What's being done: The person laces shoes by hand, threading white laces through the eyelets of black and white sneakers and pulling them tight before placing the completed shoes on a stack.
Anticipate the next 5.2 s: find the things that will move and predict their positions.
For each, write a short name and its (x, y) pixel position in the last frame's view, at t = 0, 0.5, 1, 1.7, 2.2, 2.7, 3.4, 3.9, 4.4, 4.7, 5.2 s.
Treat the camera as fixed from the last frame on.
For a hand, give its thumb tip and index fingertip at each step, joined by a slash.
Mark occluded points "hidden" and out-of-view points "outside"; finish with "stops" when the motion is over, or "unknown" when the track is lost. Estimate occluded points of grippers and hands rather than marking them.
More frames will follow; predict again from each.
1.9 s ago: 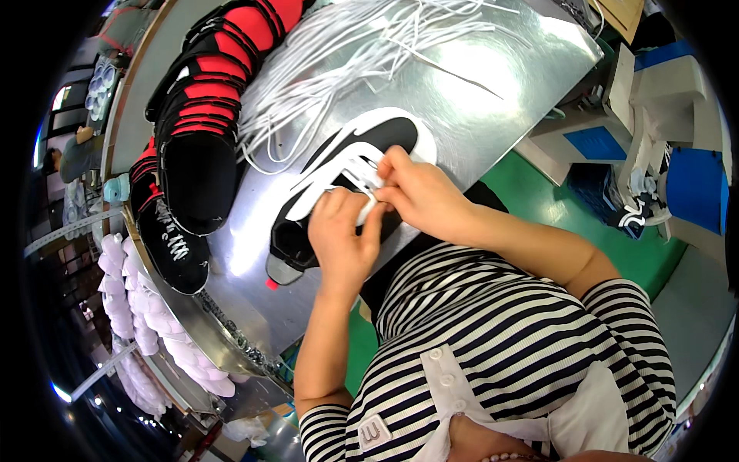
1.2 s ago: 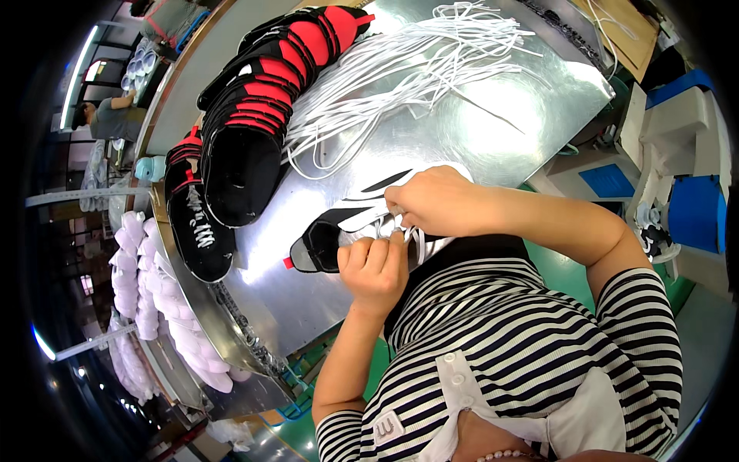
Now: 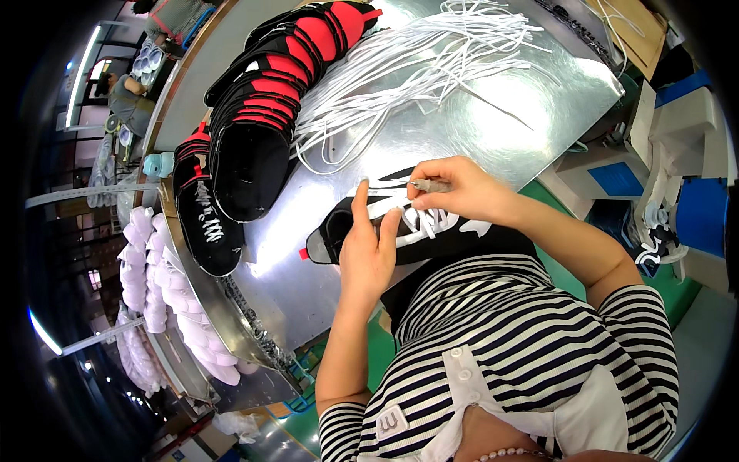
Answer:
black and white sneaker upper: (393, 219) (397, 215) (395, 214) (399, 209) (399, 210) (397, 213) (395, 217) (394, 214) (397, 181) (400, 191) (401, 198)
white shoelace: (425, 222) (428, 217) (428, 216) (416, 200) (407, 206) (395, 210) (401, 213) (397, 211) (406, 180) (413, 191) (418, 193)
small lacing awl: (425, 185) (420, 177) (431, 187) (436, 156) (425, 189) (406, 199) (403, 204) (412, 195) (428, 229) (452, 210) (445, 208)
left hand: (398, 213)/(369, 190) (412, 202)/(382, 187) (410, 207)/(383, 189) (385, 206)/(367, 182) (396, 208)/(373, 183) (399, 211)/(378, 184) (385, 208)/(380, 189) (371, 199)/(375, 185) (377, 175)/(368, 161) (404, 227)/(385, 212) (404, 226)/(391, 205)
right hand: (417, 207)/(413, 199) (410, 192)/(411, 186) (430, 199)/(433, 191) (431, 174)/(435, 158) (425, 191)/(411, 181) (412, 203)/(400, 198) (409, 202)/(398, 197) (412, 199)/(406, 190) (420, 240)/(413, 231) (435, 217)/(435, 211) (429, 215)/(434, 206)

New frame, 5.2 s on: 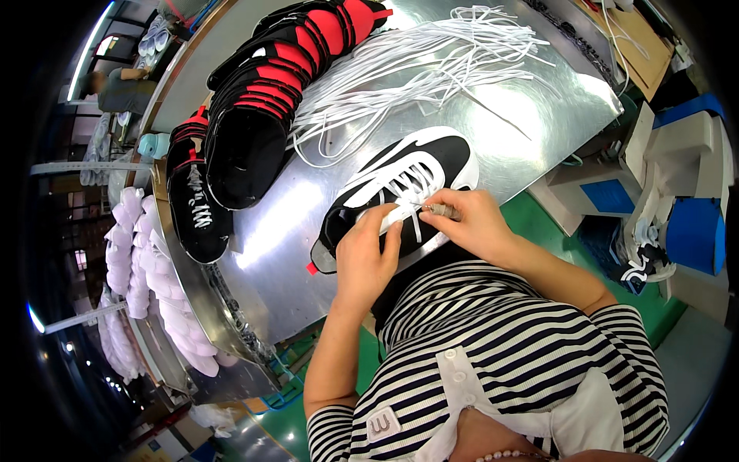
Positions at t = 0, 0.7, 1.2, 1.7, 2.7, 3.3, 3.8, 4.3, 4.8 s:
black and white sneaker upper: (395, 196) (389, 192) (390, 189) (391, 191) (374, 208) (351, 231) (331, 255) (184, 214) (193, 216)
white shoelace: (412, 193) (397, 183) (403, 184) (403, 186) (392, 200) (372, 222) (373, 267) (180, 198) (192, 221)
small lacing awl: (438, 209) (419, 189) (435, 210) hidden hidden (402, 233) (394, 250) (367, 172) (344, 120)
left hand: (396, 224)/(385, 202) (396, 223)/(384, 205) (398, 219)/(385, 208) (403, 224)/(395, 211) (356, 230)/(328, 213) (346, 250)/(345, 230) (331, 265)/(333, 238) (231, 250)/(221, 237) (222, 196)/(210, 189)
right hand: (422, 215)/(427, 207) (400, 195)/(405, 194) (423, 216)/(427, 205) (415, 218)/(422, 211) (432, 178)/(431, 162) (392, 245)/(387, 227) (388, 275)/(387, 271) (349, 187)/(352, 186) (333, 125)/(340, 119)

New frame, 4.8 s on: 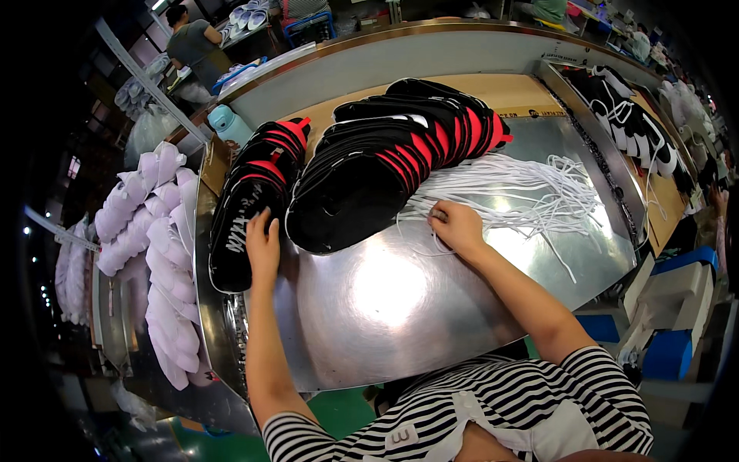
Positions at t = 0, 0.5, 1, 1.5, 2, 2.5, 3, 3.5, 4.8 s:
black and white sneaker upper: (344, 202) (338, 270) (445, 304) (449, 312) (459, 303) (459, 306) (461, 312) (460, 319) (440, 290)
white shoelace: (433, 217) (623, 330) (485, 339) (469, 313) (465, 315) (471, 305) (489, 324) (491, 332) (473, 310)
small lacing awl: (440, 215) hidden hidden hidden (493, 294) (492, 303) (511, 313) hidden (478, 299)
left hand: (280, 222)/(270, 207) (279, 280)/(268, 273) (414, 293)/(405, 280) (428, 278)/(433, 293) (456, 292)/(468, 289) (466, 300)/(466, 286) (469, 311)/(468, 296) (474, 320)/(477, 303) (439, 314)/(438, 304)

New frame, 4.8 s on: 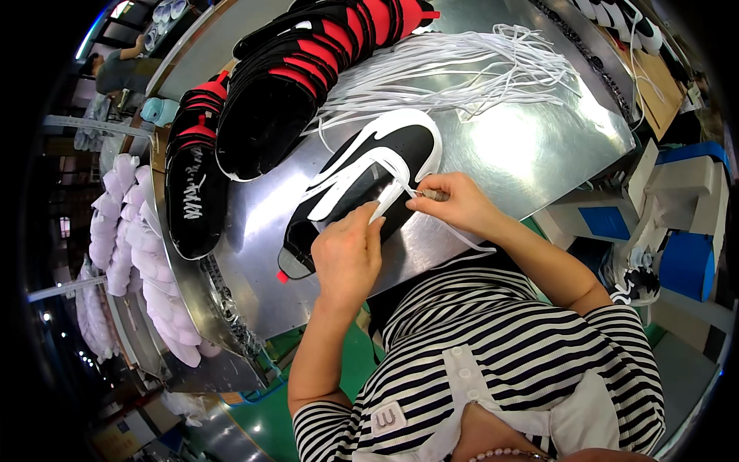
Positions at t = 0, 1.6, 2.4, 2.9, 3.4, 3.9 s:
black and white sneaker upper: (364, 191) (388, 199) (390, 199) (384, 208) (393, 208) (416, 196)
white shoelace: (427, 208) (408, 167) (453, 230) (425, 239) (430, 235) (297, 233)
small lacing awl: (431, 194) hidden (481, 155) (472, 170) (474, 169) (507, 154)
left hand: (378, 220)/(373, 208) (406, 192)/(393, 201) (407, 240)/(413, 219) (413, 228)/(416, 232) (403, 205)/(406, 205) (180, 274)/(181, 275)
right hand: (414, 214)/(423, 210) (436, 206)/(441, 200) (468, 169)/(471, 148) (447, 189)/(456, 161) (449, 185)/(457, 167) (483, 172)/(486, 157)

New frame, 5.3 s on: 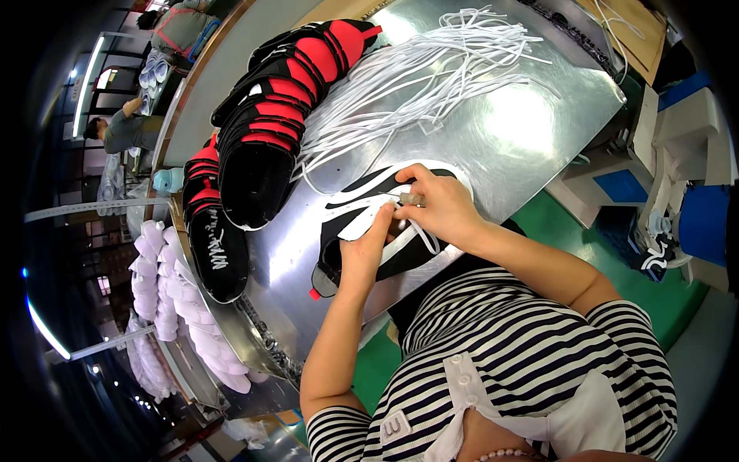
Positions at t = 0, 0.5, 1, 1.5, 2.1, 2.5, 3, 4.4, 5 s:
black and white sneaker upper: (387, 222) (394, 222) (392, 234) (395, 237) (386, 232) (390, 229) (389, 235) (396, 243) (408, 244)
white shoelace: (421, 233) (419, 229) (420, 223) (373, 217) (399, 221) (407, 226) (408, 233) (420, 251) (422, 237)
small lacing awl: (409, 199) hidden hidden hidden (416, 220) (421, 224) (426, 228) (408, 243) (405, 233)
left hand: (388, 206)/(393, 207) (389, 209)/(388, 212) (388, 221)/(396, 223) (260, 314)/(253, 283) (394, 248)/(376, 242) (398, 246)/(385, 246) (404, 257)/(398, 256) (413, 262)/(408, 262) (420, 267)/(402, 255)
right hand: (398, 214)/(402, 183) (411, 201)/(419, 197) (404, 187)/(408, 182) (393, 175)/(396, 164) (418, 226)/(415, 217) (420, 240)/(426, 234) (420, 246)/(416, 231) (421, 248)/(397, 241) (415, 159)/(400, 140)

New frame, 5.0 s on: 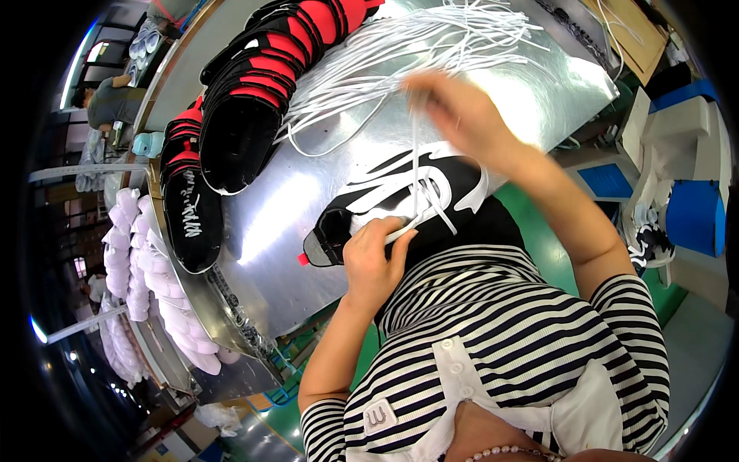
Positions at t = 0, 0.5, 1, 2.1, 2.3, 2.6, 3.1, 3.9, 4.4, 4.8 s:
black and white sneaker upper: (398, 206) (386, 208) (386, 210) (387, 194) (388, 191) (390, 187) (376, 167) (383, 185) (386, 184) (392, 181)
white shoelace: (419, 191) (411, 208) (413, 211) (407, 190) (405, 184) (416, 195) (409, 170) (405, 168) (413, 163) (416, 167)
small lacing awl: (396, 193) (395, 183) hidden (449, 175) (430, 197) (434, 189) (442, 176) (422, 153) hidden hidden
left hand: (408, 232)/(391, 215) (388, 195)/(360, 188) (389, 203)/(362, 192) (382, 231)/(358, 206) (402, 212)/(390, 197) (393, 197)/(384, 185) (404, 196)/(401, 180) (410, 197)/(397, 186) (414, 192)/(393, 192) (416, 194)/(395, 194)
right hand: (418, 112)/(406, 90) (399, 187)/(385, 176) (409, 195)/(412, 186) (427, 196)/(437, 173) (428, 212)/(431, 194) (457, 278)/(451, 272) (417, 193)/(423, 191) (416, 159)/(410, 147) (436, 181)/(441, 171) (440, 194)/(444, 192)

